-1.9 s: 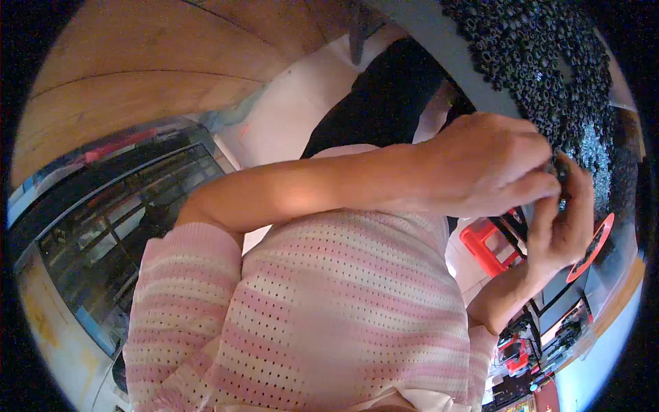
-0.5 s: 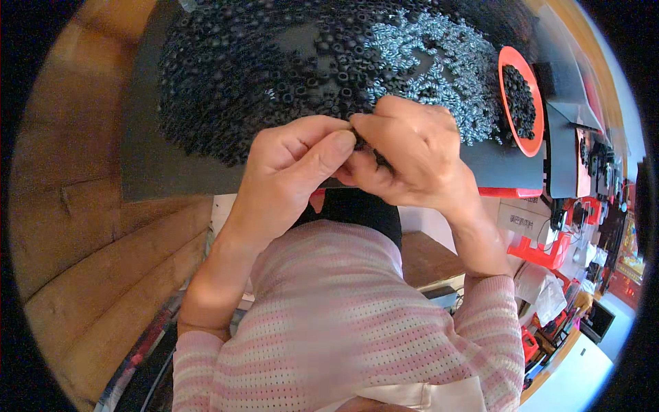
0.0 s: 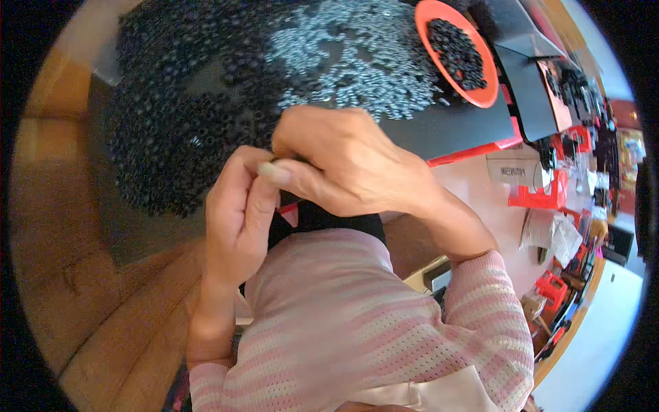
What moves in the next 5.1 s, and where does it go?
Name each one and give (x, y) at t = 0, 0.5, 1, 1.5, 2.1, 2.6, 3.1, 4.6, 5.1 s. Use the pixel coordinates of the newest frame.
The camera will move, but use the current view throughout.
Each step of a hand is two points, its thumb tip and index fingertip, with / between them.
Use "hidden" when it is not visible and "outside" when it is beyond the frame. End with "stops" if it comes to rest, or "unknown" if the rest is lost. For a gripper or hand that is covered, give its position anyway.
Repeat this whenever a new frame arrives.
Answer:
left hand: (268, 170)/(279, 175) (282, 169)/(280, 166) (294, 154)/(306, 153) (306, 150)/(319, 145) (300, 150)/(316, 148) (235, 164)/(246, 177) (271, 175)/(267, 185) (170, 298)/(156, 282) unknown
right hand: (277, 176)/(287, 157) (291, 162)/(312, 159) (314, 176)/(316, 156) (319, 169)/(325, 151) (488, 43)/(481, 32) (304, 87)/(291, 62) (229, 47)/(222, 36) (634, 177)/(633, 155) (620, 242)/(635, 231)

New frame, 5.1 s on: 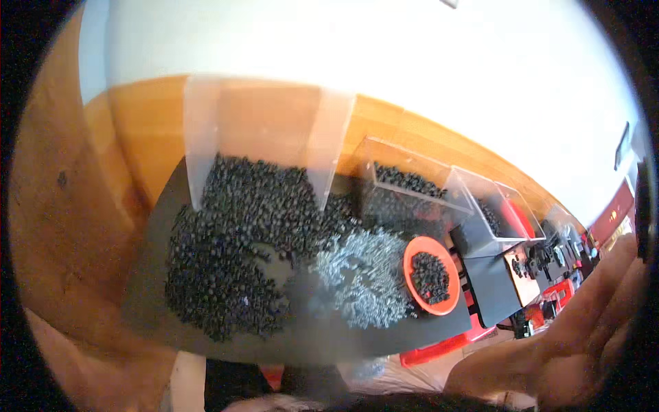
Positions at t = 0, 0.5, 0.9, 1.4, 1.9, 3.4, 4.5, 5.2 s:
round black plastic bead: hidden hidden hidden (282, 255) (290, 302) (283, 316) (290, 324) (290, 323)
left hand: (198, 275)/(192, 253) (202, 323)/(201, 314) (183, 338)/(183, 328) (292, 344)/(296, 338) (277, 304)/(292, 309) (279, 314)/(288, 315) (285, 321)/(289, 323) (285, 321)/(289, 324)
right hand: (575, 356)/(589, 337) (569, 342)/(576, 323) (312, 264)/(309, 247) (285, 259)/(293, 253) (291, 310)/(293, 294) (312, 319)/(298, 294) (361, 277)/(348, 256) (351, 277)/(344, 268)

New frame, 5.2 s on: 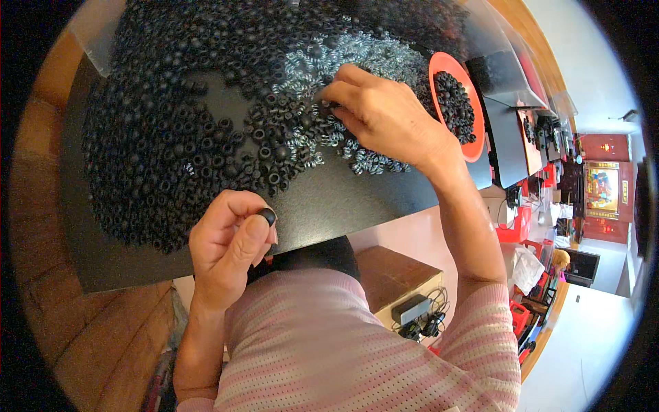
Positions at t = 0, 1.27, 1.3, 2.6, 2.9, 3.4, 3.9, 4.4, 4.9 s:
right hand: (345, 109)/(334, 97) (373, 106)/(359, 87) (376, 105)/(362, 86) (378, 92)/(370, 82) (367, 97)/(363, 87) (369, 87)/(363, 73) (385, 83)/(379, 76) (385, 79)/(374, 72) (397, 66)/(390, 61)

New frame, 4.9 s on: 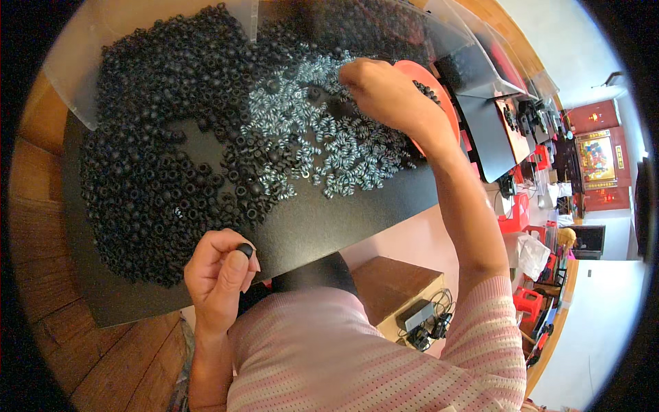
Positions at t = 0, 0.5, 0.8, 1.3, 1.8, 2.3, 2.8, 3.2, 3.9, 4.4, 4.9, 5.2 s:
round black plastic bead: (244, 250) (243, 253) (244, 252) (244, 252) (234, 249) (219, 234) (211, 228) (211, 232) (222, 240) (230, 248) (232, 250) (236, 248)
small silver coil spring: hidden hidden hidden hidden hidden hidden (211, 233) (212, 230) (224, 239) hidden hidden hidden
left hand: (237, 253)/(244, 248) (237, 253)/(244, 250) (237, 254)/(246, 250) (238, 255)/(246, 251) (223, 247)/(236, 242) (201, 235)/(224, 227) (191, 228)/(219, 220) (190, 234)/(223, 229) (203, 238)/(228, 238) (218, 247)/(235, 250) (221, 251)/(241, 253) (223, 248)/(242, 251)
right hand: (358, 85)/(350, 80) (356, 77)/(343, 71) (354, 82)/(344, 77) (343, 91)/(343, 85) (319, 106)/(309, 100) (214, 221)/(219, 223) (209, 224)/(211, 222) (216, 229)/(206, 217) (227, 151)/(219, 138) (199, 126)/(186, 121) (176, 144)/(177, 137) (182, 144)/(185, 134)

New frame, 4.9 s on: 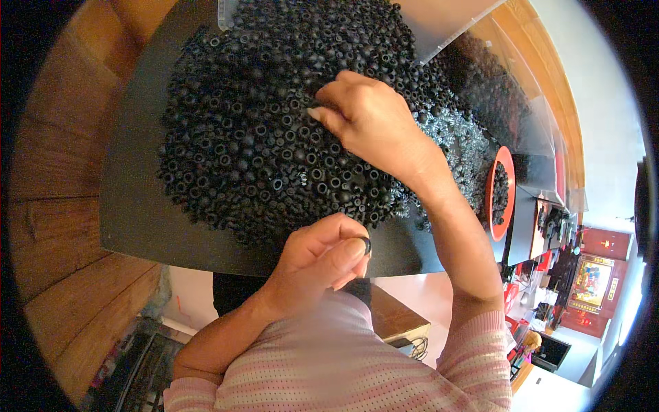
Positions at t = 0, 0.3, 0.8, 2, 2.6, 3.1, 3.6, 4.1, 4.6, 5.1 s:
round black plastic bead: (364, 245) (366, 244) (363, 238) (370, 241) (377, 240) (375, 239) (374, 253) (376, 256) hidden hidden
small black plastic plunger: hidden hidden (377, 211) (375, 244) (384, 243) (381, 244) hidden hidden hidden hidden
left hand: (358, 242)/(366, 250) (356, 239)/(365, 248) (353, 232)/(362, 240) (360, 227)/(368, 236) (367, 231)/(372, 230) (365, 228)/(370, 236) (364, 236)/(351, 254) (368, 239)/(359, 258) (366, 244)/(361, 260) (370, 249)/(369, 261)
right hand: (327, 108)/(330, 102) (328, 111)/(334, 104) (383, 217)/(384, 211) (375, 251)/(383, 242) (385, 248)/(393, 241) (377, 251)/(388, 238) (370, 266)/(370, 241) (377, 266)/(390, 248) (515, 189)/(517, 175) (371, 127)/(370, 107)

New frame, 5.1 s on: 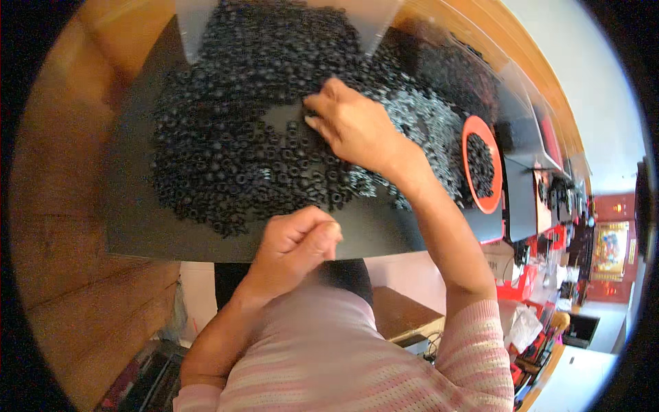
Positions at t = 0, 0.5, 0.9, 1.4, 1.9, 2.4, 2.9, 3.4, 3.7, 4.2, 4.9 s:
round black plastic bead: hidden hidden hidden hidden (290, 103) (311, 195) (313, 213) (319, 217) (319, 216) (313, 213) (309, 218)
left hand: (330, 227)/(333, 240) (343, 233)/(340, 243) (344, 239)/(340, 244) (343, 237)/(340, 241) (338, 230)/(337, 241) (293, 200)/(317, 196) (293, 201)/(315, 203) (294, 204)/(318, 203) (299, 209)/(321, 205) (303, 207)/(316, 215) (301, 212)/(314, 218)
right hand: (319, 119)/(315, 103) (280, 108)/(262, 96) (312, 97)/(299, 85) (314, 107)/(306, 93) (300, 107)/(297, 94) (320, 210)/(317, 183) (327, 220)/(311, 189) (327, 228)/(316, 203) (326, 225)/(317, 197) (377, 150)/(373, 136) (353, 96)/(350, 85)

